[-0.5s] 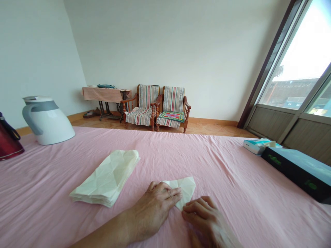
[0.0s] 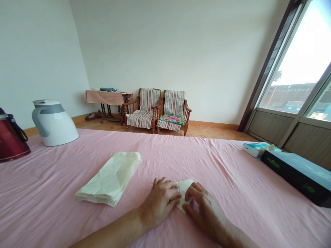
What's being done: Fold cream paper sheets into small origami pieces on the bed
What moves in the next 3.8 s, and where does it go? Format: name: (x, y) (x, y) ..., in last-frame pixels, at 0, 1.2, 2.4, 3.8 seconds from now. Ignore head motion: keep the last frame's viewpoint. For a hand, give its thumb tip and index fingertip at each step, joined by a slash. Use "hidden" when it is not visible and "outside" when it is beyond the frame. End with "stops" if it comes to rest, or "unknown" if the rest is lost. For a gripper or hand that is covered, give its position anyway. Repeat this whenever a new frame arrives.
left hand: (181, 200)/(185, 200) (174, 192)/(175, 184) (178, 207)/(178, 198) (172, 195)/(168, 199)
right hand: (189, 205)/(187, 205) (189, 193)/(184, 183) (187, 209)/(179, 201) (193, 197)/(191, 195)

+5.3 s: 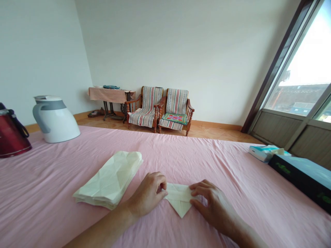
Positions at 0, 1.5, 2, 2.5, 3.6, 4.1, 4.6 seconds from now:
left hand: (164, 191)/(165, 193) (168, 190)/(172, 185) (169, 186)/(170, 190) (176, 190)/(172, 198) (167, 195)/(166, 200) (168, 195)/(163, 197) (166, 192)/(168, 190)
right hand: (193, 198)/(192, 199) (196, 199)/(188, 180) (193, 195)/(187, 186) (196, 195)/(191, 200) (197, 197)/(199, 205) (196, 192)/(203, 202) (197, 194)/(203, 201)

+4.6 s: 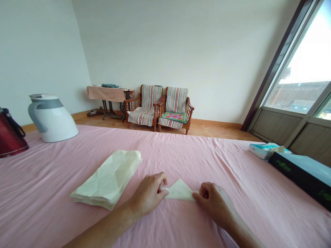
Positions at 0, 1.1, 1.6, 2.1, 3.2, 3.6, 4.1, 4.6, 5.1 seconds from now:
small folded cream paper sheet: (180, 192) (180, 189) (181, 191) (181, 192) (184, 191) (185, 195) stops
left hand: (165, 191)/(167, 189) (175, 203)/(179, 199) (174, 203)/(176, 200) (171, 202)/(170, 206) (173, 197)/(179, 201) (178, 204)/(187, 205) (180, 205)/(190, 201) stops
right hand: (197, 193)/(202, 200) (186, 211)/(179, 202) unknown

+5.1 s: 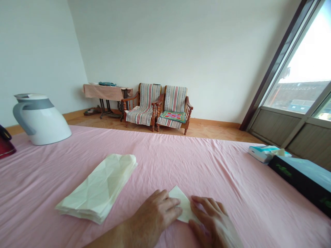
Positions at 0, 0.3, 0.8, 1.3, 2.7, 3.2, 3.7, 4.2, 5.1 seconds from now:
left hand: (176, 219)/(186, 215) (174, 217)/(185, 216) (176, 217)/(186, 216) (161, 197)/(158, 199) (162, 206)/(162, 213) (164, 232)/(160, 219) (163, 224)/(162, 219) (162, 209)/(162, 216) (157, 203)/(166, 203)
right hand: (194, 218)/(188, 205) (190, 224)/(189, 202) (192, 221)/(189, 214) (190, 225)/(188, 210) (192, 226)/(188, 211) (193, 226)/(191, 213) (192, 226)/(192, 212) (194, 210)/(195, 216) (200, 207)/(194, 202)

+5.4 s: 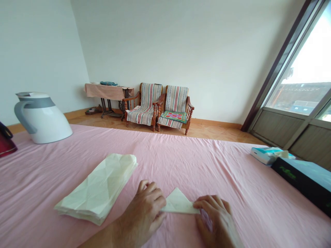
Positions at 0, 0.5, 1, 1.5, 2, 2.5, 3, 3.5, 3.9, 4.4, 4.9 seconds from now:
small folded cream paper sheet: (178, 203) (179, 203) (180, 203) (177, 206) (180, 210) (181, 211) (180, 210) (180, 210) (180, 210) (180, 210) (176, 210)
left hand: (166, 214)/(164, 215) (167, 210)/(166, 214) (166, 206)/(165, 216) (165, 190)/(168, 192) (177, 214)/(185, 210) (174, 217)/(191, 207) (173, 218)/(190, 210) (174, 217)/(190, 210) (176, 217)/(192, 207) (177, 219)/(191, 209) (168, 213)/(177, 204)
right hand: (200, 215)/(195, 211) (194, 216)/(192, 208) (193, 216)/(191, 208) (194, 202)/(190, 203) (195, 207)/(189, 203) (200, 209)/(194, 209) (195, 207)/(194, 211) (196, 206)/(194, 210) (203, 220)/(189, 211) (206, 225)/(190, 208) (194, 221)/(186, 213)

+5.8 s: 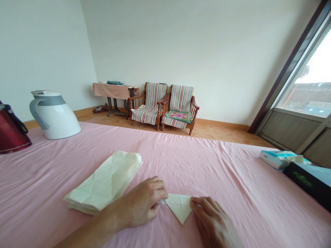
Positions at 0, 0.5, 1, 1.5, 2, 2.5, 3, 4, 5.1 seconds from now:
left hand: (155, 205)/(165, 208) (164, 198)/(165, 205) (163, 198)/(167, 200) (161, 197)/(166, 196) (166, 211)/(167, 214) (169, 223)/(171, 198) (170, 226)/(170, 195) (163, 228)/(165, 195) (171, 227)/(170, 195)
right hand: (202, 213)/(190, 210) (201, 212)/(191, 211) (200, 211)/(190, 210) (200, 211)/(190, 209) (201, 212)/(190, 209) (201, 213)/(190, 209) (203, 210)/(192, 202) stops

